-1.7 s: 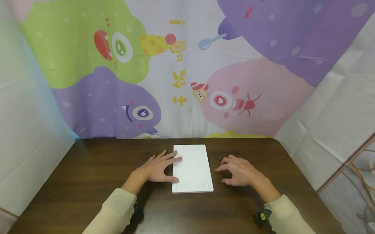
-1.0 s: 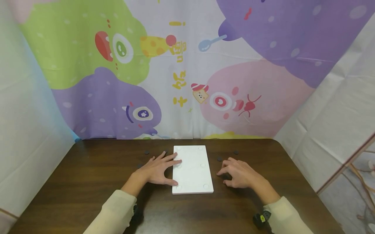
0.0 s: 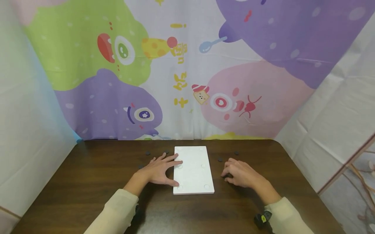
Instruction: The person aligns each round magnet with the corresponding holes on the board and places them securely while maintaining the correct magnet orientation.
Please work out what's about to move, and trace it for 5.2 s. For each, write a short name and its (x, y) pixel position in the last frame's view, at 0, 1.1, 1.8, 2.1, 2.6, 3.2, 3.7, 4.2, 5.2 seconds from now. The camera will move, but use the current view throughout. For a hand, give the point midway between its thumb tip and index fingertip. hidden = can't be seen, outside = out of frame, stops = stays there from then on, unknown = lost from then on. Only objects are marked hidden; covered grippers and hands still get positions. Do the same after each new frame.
round black magnet: (226, 177) (225, 178) (225, 178) (224, 177) (221, 177) (215, 178) (212, 179) (209, 180) (207, 184)
right hand: (220, 177) (220, 176) (220, 177) (220, 175) (217, 175) (213, 176) (211, 177) (207, 178) (205, 182)

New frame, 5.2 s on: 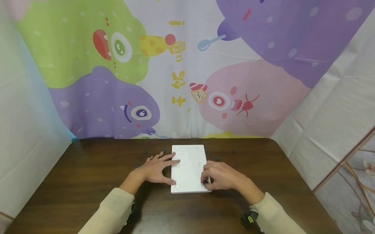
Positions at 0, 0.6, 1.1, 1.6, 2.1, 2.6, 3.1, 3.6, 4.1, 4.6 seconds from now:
right hand: (203, 181) (202, 184) (202, 184) (202, 184) (202, 183) (202, 180) (203, 178) (206, 177) (208, 175) (210, 171)

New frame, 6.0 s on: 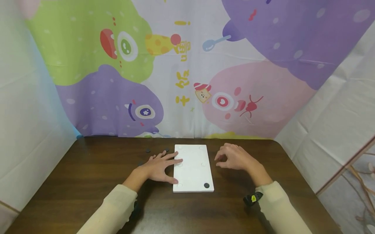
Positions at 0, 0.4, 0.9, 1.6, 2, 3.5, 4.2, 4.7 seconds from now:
right hand: (214, 162) (213, 158) (213, 156) (214, 153) (213, 152) (215, 156) stops

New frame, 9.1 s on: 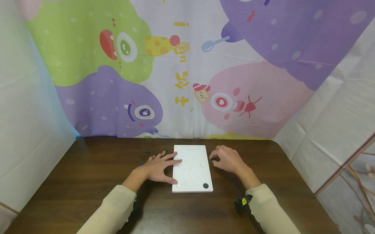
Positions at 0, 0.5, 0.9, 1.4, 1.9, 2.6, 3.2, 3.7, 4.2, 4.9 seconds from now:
round black magnet: (212, 160) (210, 160) (208, 160) (205, 160) (204, 162) (203, 164) stops
right hand: (209, 158) (207, 159) (204, 159) (201, 160) stops

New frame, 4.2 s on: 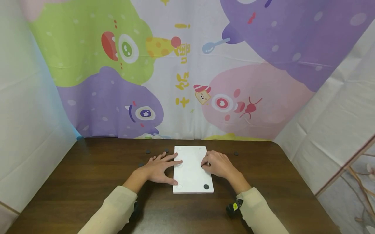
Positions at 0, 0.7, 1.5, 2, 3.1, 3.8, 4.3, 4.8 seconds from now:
right hand: (200, 165) (200, 162) (200, 161) (202, 161) (206, 159) (208, 158) (211, 157) (213, 155)

